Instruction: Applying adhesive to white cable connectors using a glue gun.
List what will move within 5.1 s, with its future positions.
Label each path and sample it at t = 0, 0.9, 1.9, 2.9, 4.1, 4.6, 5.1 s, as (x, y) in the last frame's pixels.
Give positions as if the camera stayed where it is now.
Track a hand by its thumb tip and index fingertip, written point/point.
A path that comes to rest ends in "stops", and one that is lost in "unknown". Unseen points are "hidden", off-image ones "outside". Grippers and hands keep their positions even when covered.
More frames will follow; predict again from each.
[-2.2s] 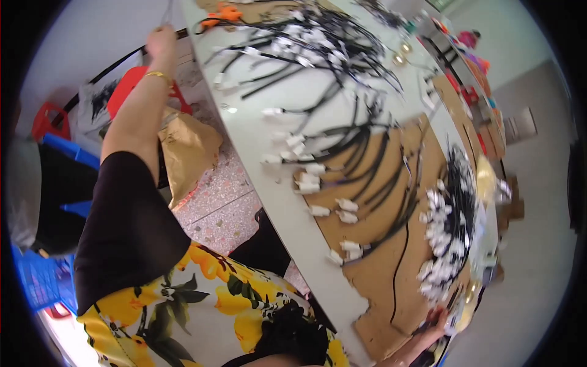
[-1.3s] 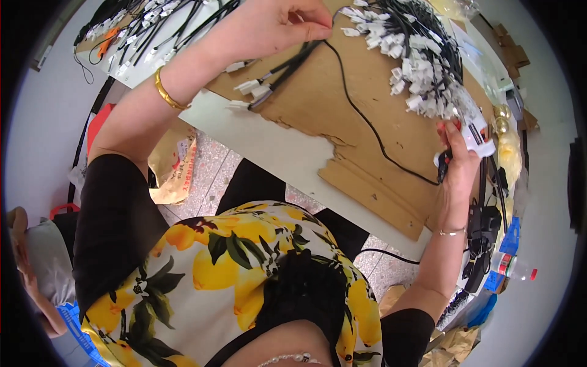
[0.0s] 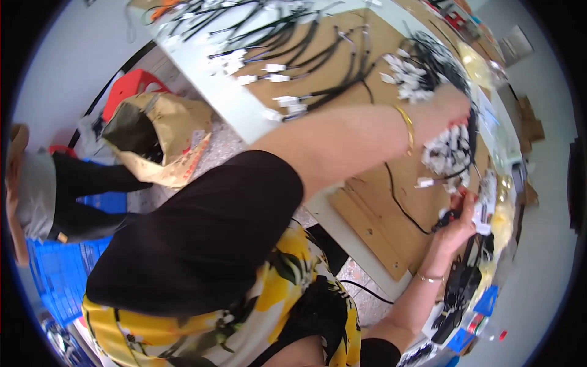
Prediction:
white hot glue gun: (482, 206) (485, 206) (459, 200) hidden (448, 188) stops
black cable with white connector: hidden (494, 64) (471, 123) (462, 141) hidden (463, 147) (464, 148)
left hand: (464, 115)/(462, 120) (480, 96)/(477, 101) (427, 140)/(436, 136) (422, 139)/(427, 131) unknown
right hand: (470, 193)/(467, 192) (472, 195)/(465, 192) (439, 196)/(442, 192) unknown

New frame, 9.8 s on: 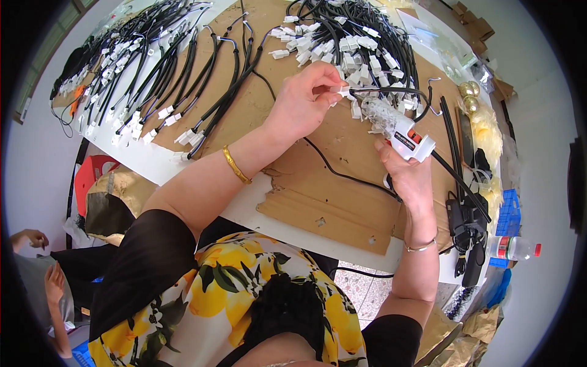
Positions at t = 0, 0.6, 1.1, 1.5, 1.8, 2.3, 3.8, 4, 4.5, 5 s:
black cable with white connector: (394, 90) (397, 96) (396, 99) (399, 107) (400, 112) (401, 116) (396, 101) (396, 97) (394, 82) (393, 82)
left hand: (335, 95)/(336, 79) (333, 93)/(336, 82) (334, 97)/(337, 86) (332, 97)/(342, 89) (333, 99)/(342, 91) (333, 99)/(342, 91) (332, 98)/(333, 84) (334, 97)/(333, 83) (336, 94)/(331, 84) (336, 90)/(337, 86)

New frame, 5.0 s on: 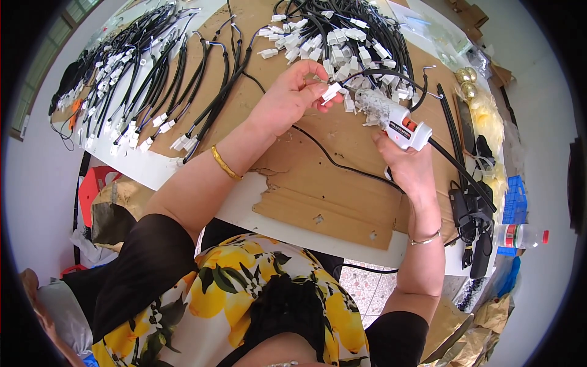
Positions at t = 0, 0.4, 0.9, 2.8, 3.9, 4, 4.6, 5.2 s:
white hot glue gun: (399, 124) (399, 123) (397, 124) (415, 91) (468, 187) (467, 184) (468, 179) (474, 183)
black cable with white connector: (384, 72) (384, 72) (386, 76) hidden (379, 87) (375, 84) (345, 68) hidden
left hand: (326, 84)/(327, 80) (326, 84)/(329, 80) (328, 91)/(329, 84) (286, 63)/(284, 54) (313, 94)/(305, 76) (308, 96)/(300, 79) (271, 85)/(259, 67) unknown
right hand: (377, 137)/(380, 135) (378, 138)/(382, 137) (377, 139)/(381, 138) (392, 115)/(395, 97) (449, 173)/(447, 171) (449, 173)/(446, 171) (452, 170)/(443, 167) (460, 177)/(451, 176)

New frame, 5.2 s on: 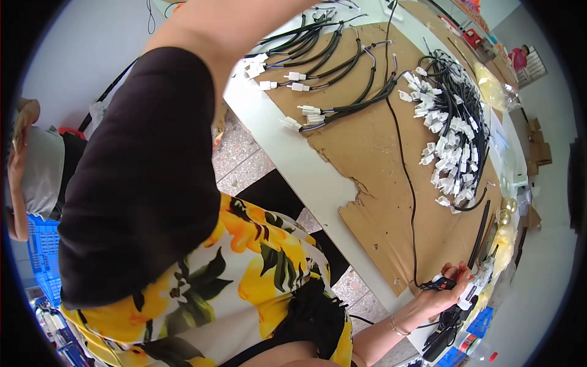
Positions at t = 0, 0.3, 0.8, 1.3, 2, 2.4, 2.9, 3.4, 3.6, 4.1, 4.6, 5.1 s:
white hot glue gun: (477, 283) (474, 286) (472, 286) (473, 285) (478, 269) (491, 232) (487, 233) (487, 234) (486, 234) (485, 233) (485, 234) (479, 235)
black cable with white connector: hidden hidden hidden (347, 64) (357, 65) (364, 65) stops
black cable with white connector: hidden hidden hidden hidden hidden hidden (495, 93) (471, 126) (477, 138) (486, 167) (486, 135) (479, 171)
left hand: outside outside (349, 11)/(343, 6) (296, 98)/(297, 86) (412, 83)/(404, 74) (438, 149)/(428, 132) (493, 111)/(490, 107) (442, 141)/(442, 141) (452, 138)/(451, 144) (458, 165)/(463, 167) (462, 152)/(462, 145) (447, 169)/(450, 166)
right hand: (470, 273)/(465, 269) (467, 272)/(463, 267) (467, 277)/(463, 271) (465, 276)/(463, 268) (466, 257)/(463, 252) (478, 221)/(478, 220) (477, 222)/(477, 223) (475, 223)/(476, 222) (474, 223)/(475, 223) (473, 224)/(473, 224) (472, 225)/(474, 224) (464, 224)/(464, 223)

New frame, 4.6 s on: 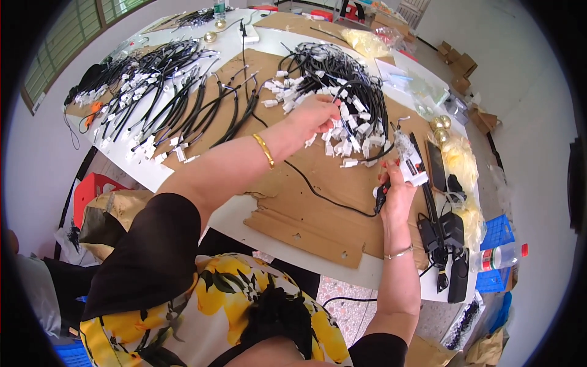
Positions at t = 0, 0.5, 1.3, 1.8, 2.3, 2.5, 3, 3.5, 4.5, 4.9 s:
white hot glue gun: (410, 161) (400, 166) (387, 171) (388, 170) (385, 173) (386, 173) (368, 180) (364, 176) stops
black cable with white connector: (354, 83) (364, 115) (337, 91) (347, 90) (337, 97) (333, 96) (336, 101) (348, 121) (347, 126) (348, 126)
left hand: (340, 112)/(340, 107) (331, 135)/(336, 131) (310, 122)/(317, 127) (319, 137)/(325, 133) (306, 146)/(315, 139) (307, 143)/(314, 134) (303, 151)/(307, 138) (306, 154)/(312, 142) stops
right hand: (390, 162)/(393, 161) (377, 167)/(378, 166) (364, 179)/(366, 175) (366, 176)/(366, 173) (363, 180)/(365, 177) (362, 180)/(364, 176) (346, 189)/(348, 184) (344, 185)/(346, 183) stops

